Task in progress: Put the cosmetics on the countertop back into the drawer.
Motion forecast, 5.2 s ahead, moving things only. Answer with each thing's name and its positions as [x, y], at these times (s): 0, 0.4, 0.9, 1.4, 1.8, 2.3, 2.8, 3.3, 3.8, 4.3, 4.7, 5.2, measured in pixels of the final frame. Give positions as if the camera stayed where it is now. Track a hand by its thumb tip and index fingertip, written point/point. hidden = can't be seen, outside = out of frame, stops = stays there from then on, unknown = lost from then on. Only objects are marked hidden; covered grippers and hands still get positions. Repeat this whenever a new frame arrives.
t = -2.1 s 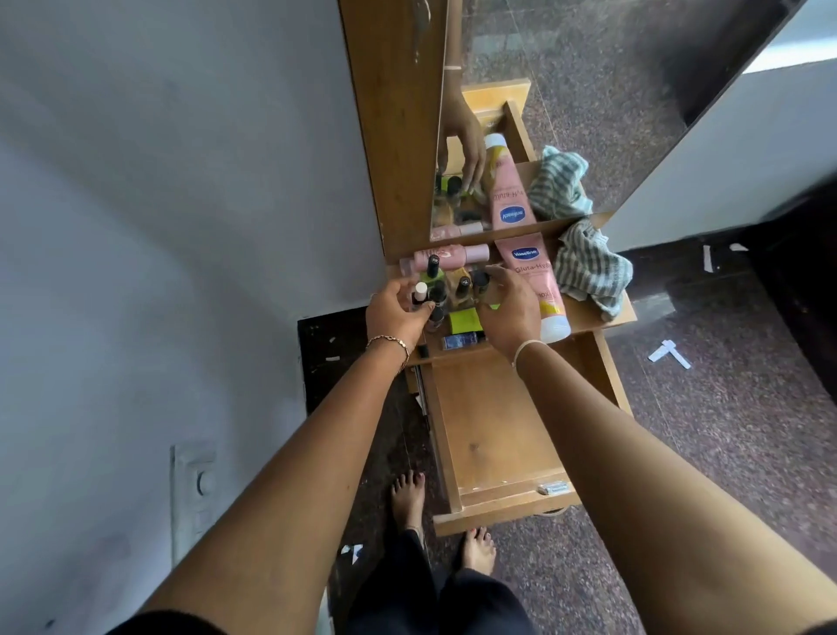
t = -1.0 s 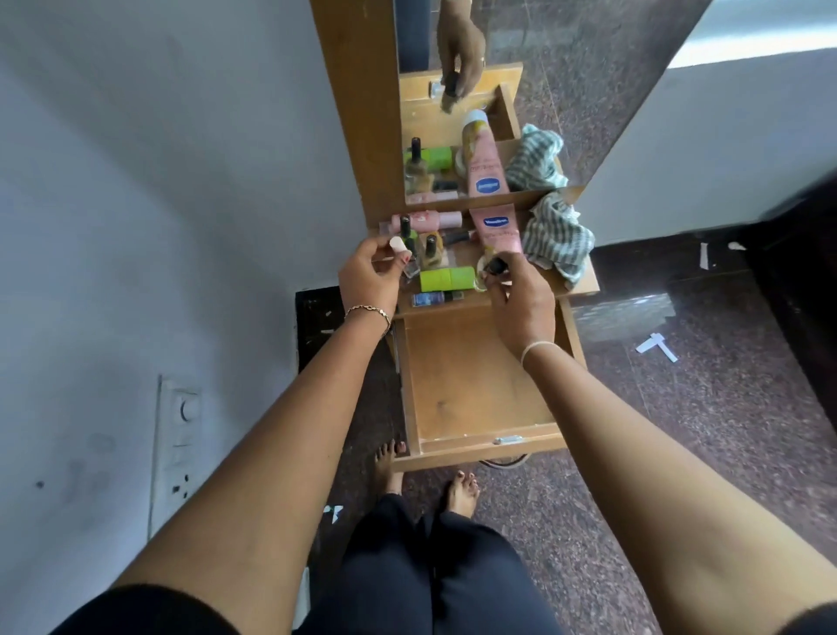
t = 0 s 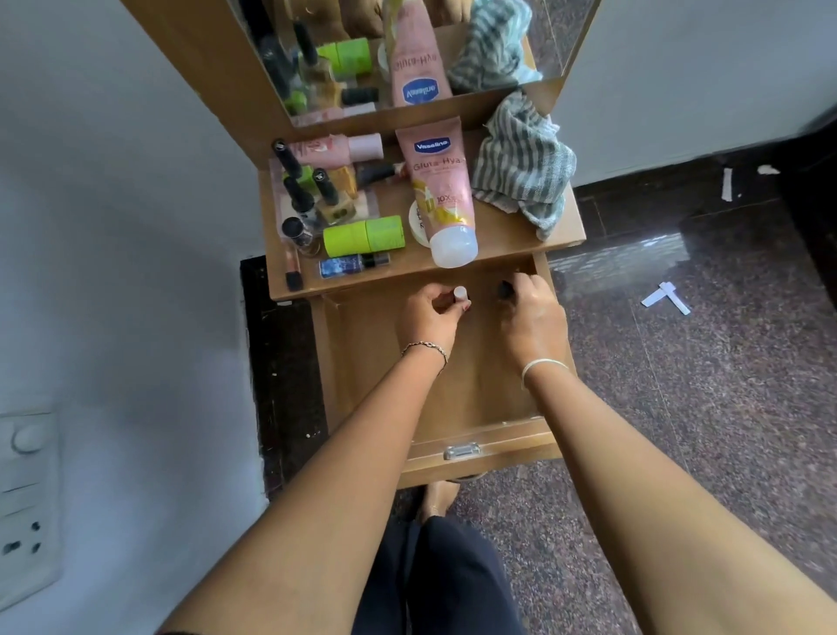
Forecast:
white-capped nail polish: [458, 296] [477, 281] [489, 280] stops
slim peach nail polish: [292, 267] [292, 267] [292, 267] [292, 267] [291, 266] [290, 265] [298, 296] [420, 315] [473, 304] [495, 293] [499, 292] [502, 295]
blue nail polish: [351, 264] [351, 264] [351, 264] [351, 264] [351, 264] [347, 265] [351, 275] [495, 339] [521, 291] stops
left hand: [468, 302]/[459, 293] [483, 277]/[478, 281] [491, 279]/[486, 274] [386, 302]/[374, 304] [301, 254]/[276, 235] [305, 276]/[290, 267] [306, 312]/[293, 299] [420, 329]/[413, 315] [481, 312]/[470, 295] [495, 301]/[495, 288] [499, 299]/[500, 286] [501, 302]/[504, 288]
right hand: [515, 303]/[510, 287] [530, 293]/[520, 275] [527, 294]/[529, 272] [430, 308]/[435, 299] [367, 265]/[370, 237] [382, 272]/[383, 260] [387, 288]/[387, 283] [512, 346]/[512, 332] [533, 298]/[531, 287] [532, 304]/[535, 291] stops

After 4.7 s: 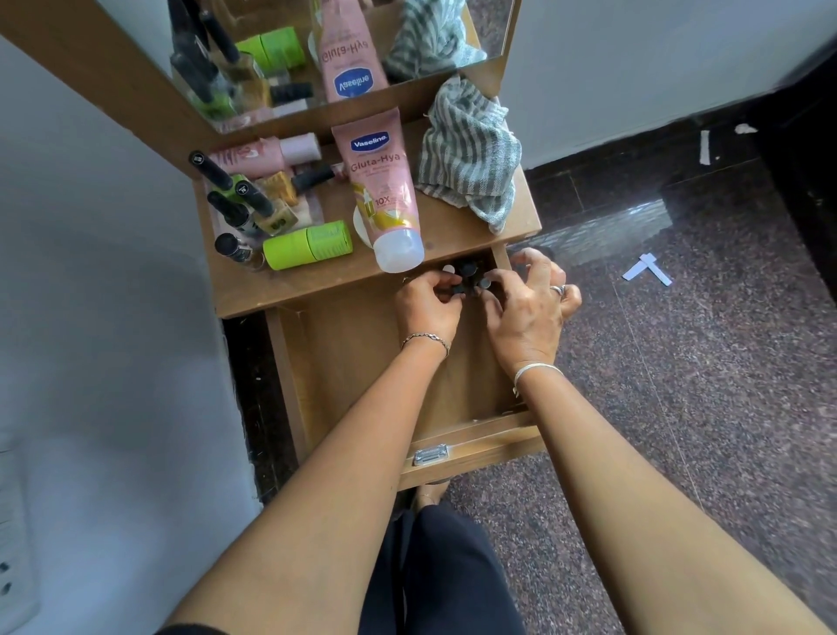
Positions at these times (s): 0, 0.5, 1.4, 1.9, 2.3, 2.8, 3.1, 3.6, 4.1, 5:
lime green bottle: [307, 245] [307, 245] [307, 245] [307, 245] [304, 247] [328, 284] [429, 338] [498, 335] [489, 317] [481, 320]
clear nail polish with black cap: [237, 249] [237, 249] [237, 249] [237, 249] [240, 247] [229, 275] [309, 296] [435, 316] [455, 313] [464, 317]
left hand: [460, 296]/[460, 283] [463, 299]/[465, 284] [410, 320]/[401, 310] [239, 283]/[212, 273] [250, 252]/[231, 236] [231, 275]/[212, 263] [315, 293]/[294, 282] [452, 325]/[439, 310] [461, 323]/[459, 302] [462, 329]/[454, 313]
right hand: [489, 296]/[493, 282] [489, 297]/[496, 279] [449, 322]/[468, 310] [322, 283]/[314, 234] [355, 260]/[329, 226] [376, 316]/[346, 276] [447, 368]/[444, 326] [502, 356]/[512, 321] [493, 336]/[499, 298] [511, 347]/[498, 343]

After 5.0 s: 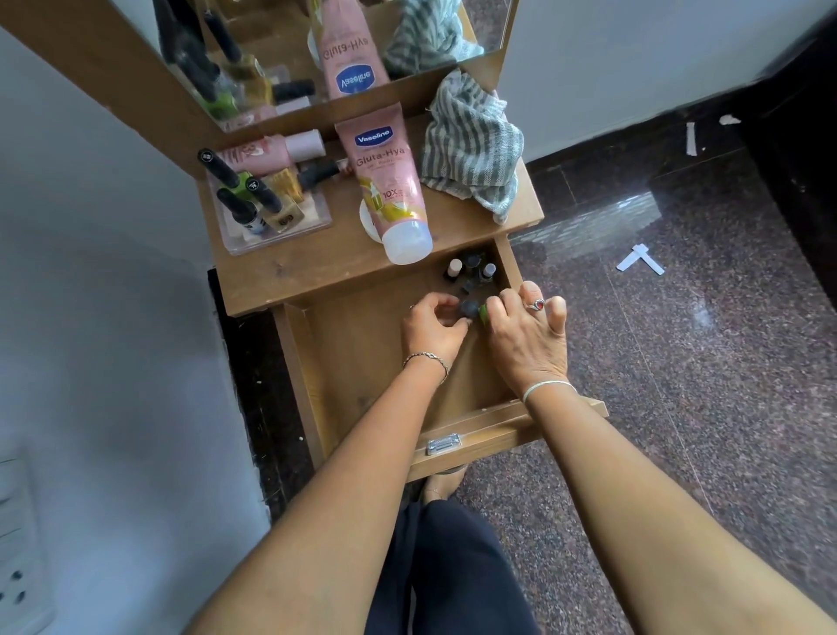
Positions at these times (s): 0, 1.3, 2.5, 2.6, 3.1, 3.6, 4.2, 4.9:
blue-grey nail polish with black cap: [242, 211] [242, 211] [240, 207] [241, 206] [380, 299] [464, 327] [476, 325] [477, 329]
pale yellow nail polish: [276, 206] [276, 206] [283, 200] [292, 212] [432, 335] [495, 347] [496, 341] [487, 346]
left hand: [468, 321]/[459, 305] [423, 313]/[416, 292] [255, 214]/[242, 197] [254, 214]/[242, 198] [384, 298]/[375, 285] [467, 334]/[463, 321] [481, 331]/[480, 321] [443, 325]/[443, 312]
right hand: [516, 336]/[504, 333] [486, 365]/[478, 318] [284, 215]/[283, 195] [296, 226]/[293, 205] [438, 341]/[449, 325] [498, 346]/[509, 349] [488, 340]/[506, 344] [474, 347]/[496, 335]

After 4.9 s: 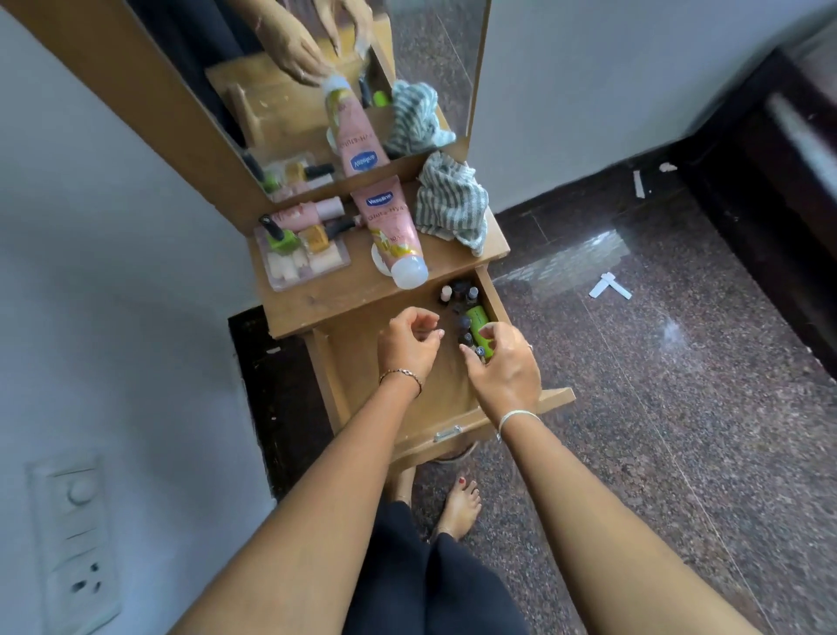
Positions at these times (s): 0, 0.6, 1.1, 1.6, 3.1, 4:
green nail polish with black cap: [280, 237] [280, 237] [282, 234] [285, 240] [471, 375] [488, 373]
orange nail polish with black cap: [319, 236] [319, 236] [318, 237] [320, 243] [518, 379] [510, 367]
left hand: [440, 333]/[439, 322] [290, 267]/[271, 255] [286, 237]/[268, 223] [289, 240]/[276, 231] [477, 372]/[468, 366] [495, 378]/[490, 369]
right hand: [465, 347]/[481, 337] [364, 268]/[361, 242] [339, 232]/[330, 219] [339, 235]/[334, 231] [532, 379]/[534, 371] [526, 370]/[515, 364]

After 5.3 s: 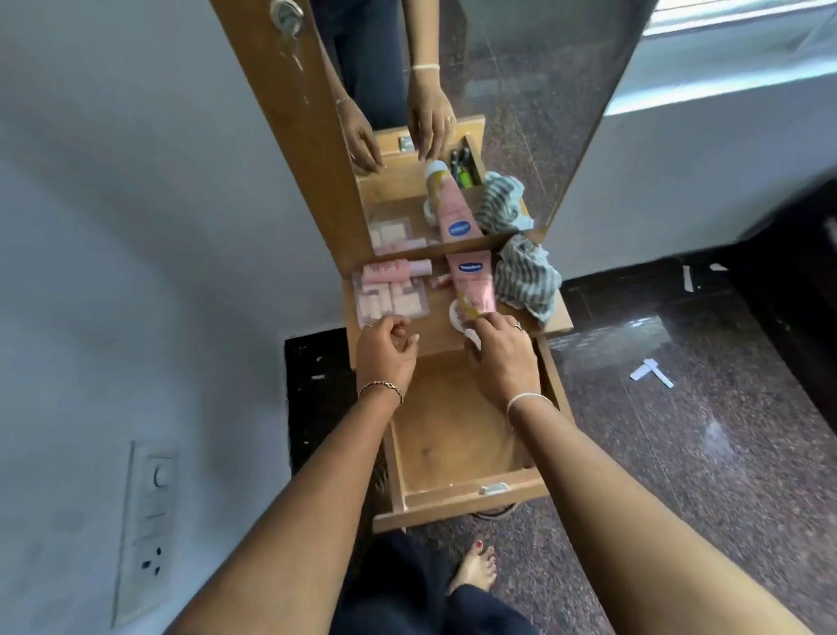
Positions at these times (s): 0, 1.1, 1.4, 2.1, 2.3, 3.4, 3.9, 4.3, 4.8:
small pink spray bottle: [395, 271] [419, 293] [416, 292] [403, 284] [413, 300] [476, 416] [477, 407] [479, 412] [486, 416]
pink and red lip balm tube: [441, 280] hidden hidden [435, 279] [450, 301] [548, 463] [548, 455] [542, 455] [536, 459]
left hand: [415, 339]/[410, 327] [405, 304]/[406, 261] [412, 288]/[413, 265] [421, 298]/[401, 275] [429, 311]/[416, 293] [490, 420]/[477, 416] [489, 410]/[475, 408] [491, 409]/[474, 406] [496, 411]/[478, 407]
right hand: [472, 342]/[472, 329] [433, 295]/[439, 289] [427, 283]/[431, 277] [441, 285]/[441, 278] [468, 299]/[468, 288] [555, 455]/[559, 451] [551, 450]/[560, 454] stops

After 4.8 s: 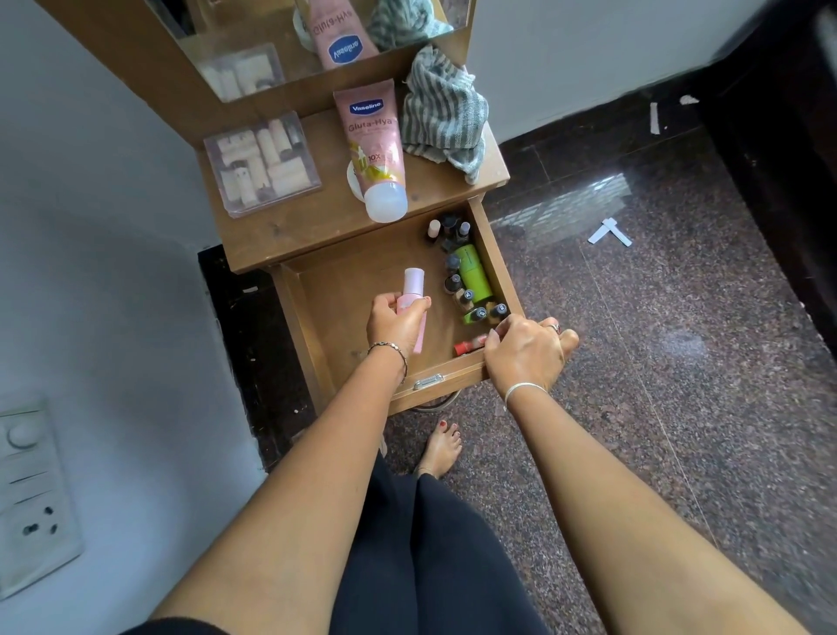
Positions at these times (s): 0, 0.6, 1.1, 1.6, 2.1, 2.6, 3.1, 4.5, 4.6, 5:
small pink spray bottle: [412, 305] [420, 295] [422, 276] [428, 277] [420, 281] [410, 285] stops
pink and red lip balm tube: [472, 344] hidden hidden hidden hidden hidden [458, 362] hidden hidden hidden
pink Vaseline lotion tube: [374, 149] [374, 149] [374, 149] [374, 149] [374, 149] [375, 146] [390, 165] [398, 307] [401, 305] [409, 303]
left hand: [425, 298]/[405, 296] [434, 279]/[411, 293] [436, 276]/[421, 283] [430, 281]/[422, 279] [352, 241]/[351, 230] [344, 203]/[350, 199] [317, 184]/[326, 185] [393, 340]/[382, 327] [396, 338]/[385, 323] [408, 337]/[392, 321]
right hand: [497, 329]/[504, 337] [443, 320]/[450, 323] [450, 330]/[431, 306] [453, 326]/[430, 313] [393, 241]/[417, 198] [366, 191]/[398, 190] [424, 211]/[443, 200] [419, 310]/[420, 296] [425, 315]/[419, 303] [433, 329]/[424, 320]

